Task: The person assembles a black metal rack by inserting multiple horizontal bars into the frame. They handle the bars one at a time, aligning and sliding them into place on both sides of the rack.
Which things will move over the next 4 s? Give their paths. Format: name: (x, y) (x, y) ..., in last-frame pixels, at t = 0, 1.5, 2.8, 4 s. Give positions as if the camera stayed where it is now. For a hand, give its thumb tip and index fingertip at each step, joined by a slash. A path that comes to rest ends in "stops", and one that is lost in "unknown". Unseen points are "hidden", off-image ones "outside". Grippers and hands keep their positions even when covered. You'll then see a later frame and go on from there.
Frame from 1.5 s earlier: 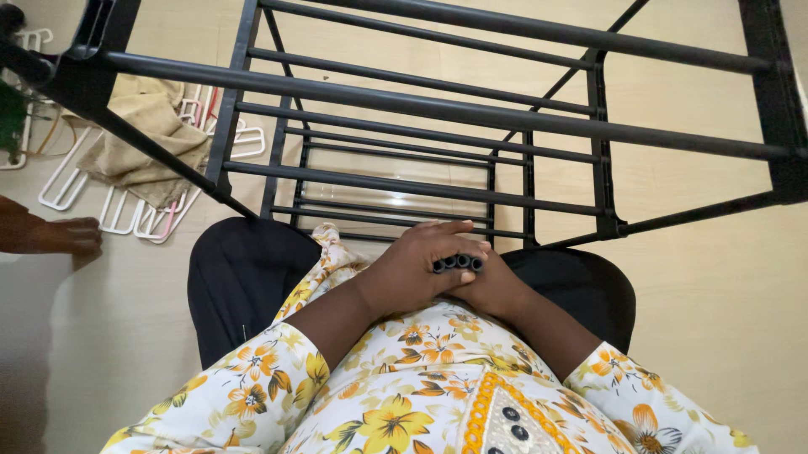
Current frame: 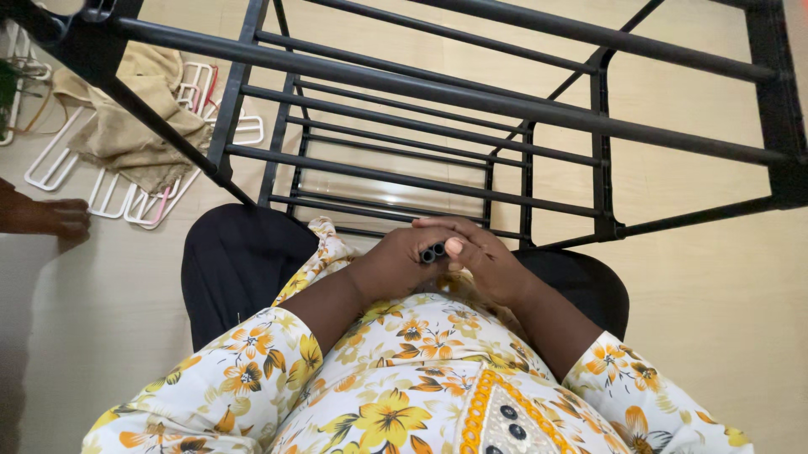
bundle of black rods: (433, 253) (436, 264) (147, 339) (519, 28)
right hand: (450, 244)/(420, 226) (449, 244)/(426, 239) (421, 297)/(422, 236) (594, 56)/(610, 33)

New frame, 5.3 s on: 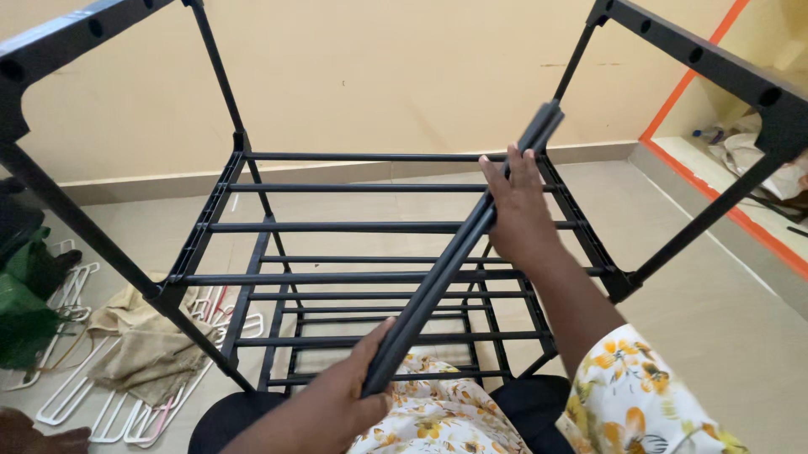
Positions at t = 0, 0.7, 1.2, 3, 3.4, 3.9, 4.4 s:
bundle of black rods: (465, 242) (544, 263) (551, 265) (558, 235) stops
black metal rod: hidden hidden hidden outside (349, 72) (363, 70) (406, 51)
left hand: (390, 401)/(398, 316) (569, 328)/(518, 276) (560, 331)/(524, 276) (198, 219)/(151, 173) (80, 80)/outside (90, 99)/(34, 34) outside/(16, 43)
right hand: (487, 215)/(482, 167) (566, 293)/(555, 266) (581, 299)/(583, 264) outside (209, 97)/(201, 63) (223, 95)/(213, 64) (280, 66)/(271, 39)

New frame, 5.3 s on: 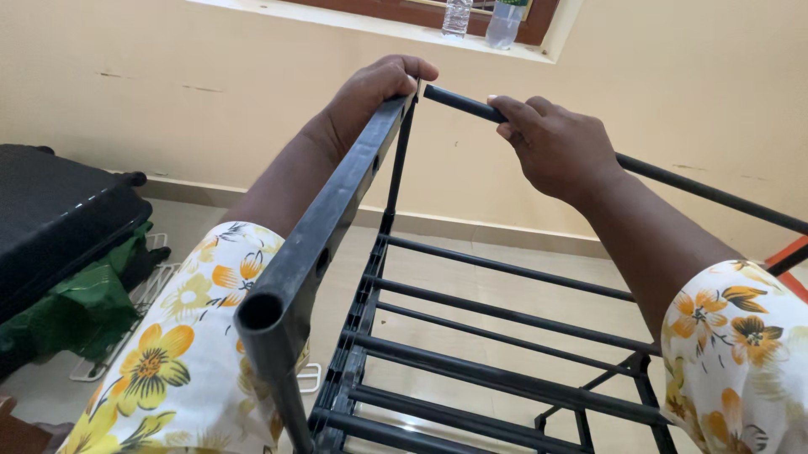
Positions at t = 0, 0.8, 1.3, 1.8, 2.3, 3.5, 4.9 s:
black metal rod: (625, 163) (623, 142) (639, 163) (568, 135) (577, 128) (599, 141) (607, 142)
left hand: (408, 83)/(436, 71) (427, 85)/(418, 65) (426, 95)/(426, 70) (406, 80)/(378, 81) (724, 195)/(705, 189) outside outside
right hand: (501, 128)/(497, 99) (500, 121)/(497, 93) (484, 123)/(489, 119) (699, 172)/(689, 167) outside outside outside

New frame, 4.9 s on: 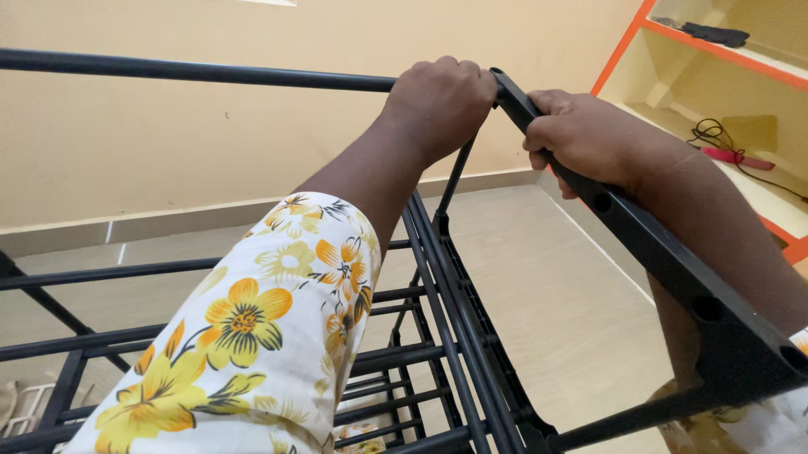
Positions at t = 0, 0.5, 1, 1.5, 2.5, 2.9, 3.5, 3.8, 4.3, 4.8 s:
bundle of black rods: (454, 328) (454, 328) (454, 328) (468, 334) (451, 368) (465, 447) stops
black metal rod: (234, 74) (241, 76) (201, 55) stops
black metal rod: hidden hidden hidden hidden (495, 338) (428, 404) outside outside outside outside
left hand: (471, 95)/(464, 94) (485, 101)/(474, 94) (521, 185)/(509, 123) (515, 406)/(515, 357) outside/(519, 450) outside/(409, 377) outside unknown
right hand: (526, 139)/(523, 133) (528, 149)/(521, 122) (569, 118)/(536, 128) (593, 363)/(577, 342) outside/(545, 442) outside outside outside outside outside

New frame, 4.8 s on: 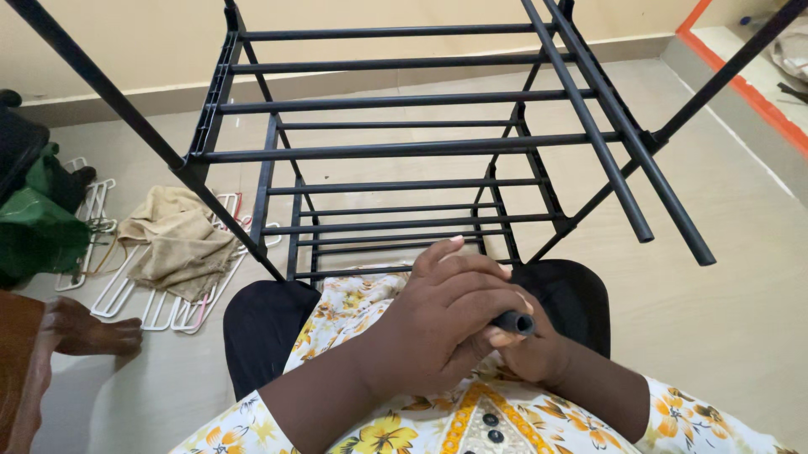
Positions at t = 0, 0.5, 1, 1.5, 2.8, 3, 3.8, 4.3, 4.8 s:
black metal rod: (514, 324) (507, 349) (506, 352) (503, 351) (389, 348) (306, 301) outside outside outside
left hand: (501, 341)/(522, 308) (501, 363)/(523, 338) (504, 367)/(508, 345) (501, 366)/(504, 343) (373, 408)/(383, 389) (244, 330)/(293, 246) unknown
right hand: (492, 329)/(457, 306) (511, 356)/(464, 322) (519, 354)/(459, 316) (514, 363)/(458, 316) (430, 337)/(419, 328) (424, 301)/(397, 276) outside outside outside

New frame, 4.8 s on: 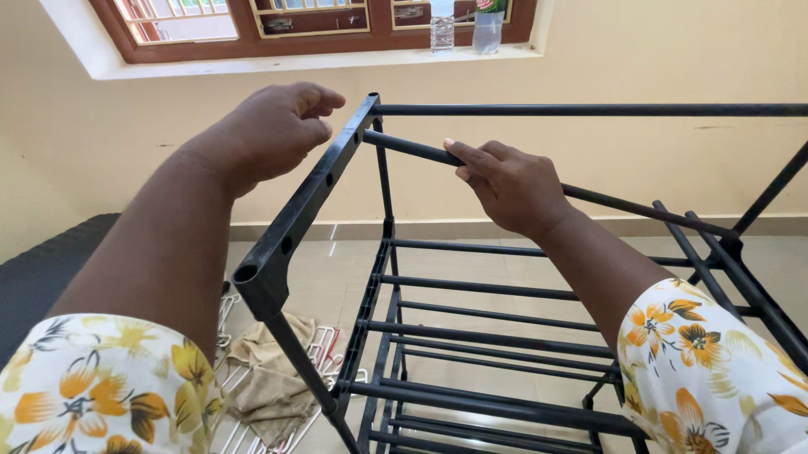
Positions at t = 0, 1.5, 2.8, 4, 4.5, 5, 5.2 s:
black metal rod: (555, 188) (553, 192) (662, 127) (571, 129) (576, 132) (574, 122) (570, 121)
left hand: (327, 126)/(337, 97) (403, 103)/(381, 70) (383, 98)/(367, 84) (385, 94)/(370, 67) (384, 90)/(372, 66) (386, 94)/(377, 67) (386, 94)/(378, 66)
right hand: (456, 171)/(446, 144) (450, 170)/(449, 150) (441, 142)/(451, 131) (447, 133)/(446, 108) (450, 147)/(451, 123) (451, 142)/(449, 118) (445, 141)/(446, 120)

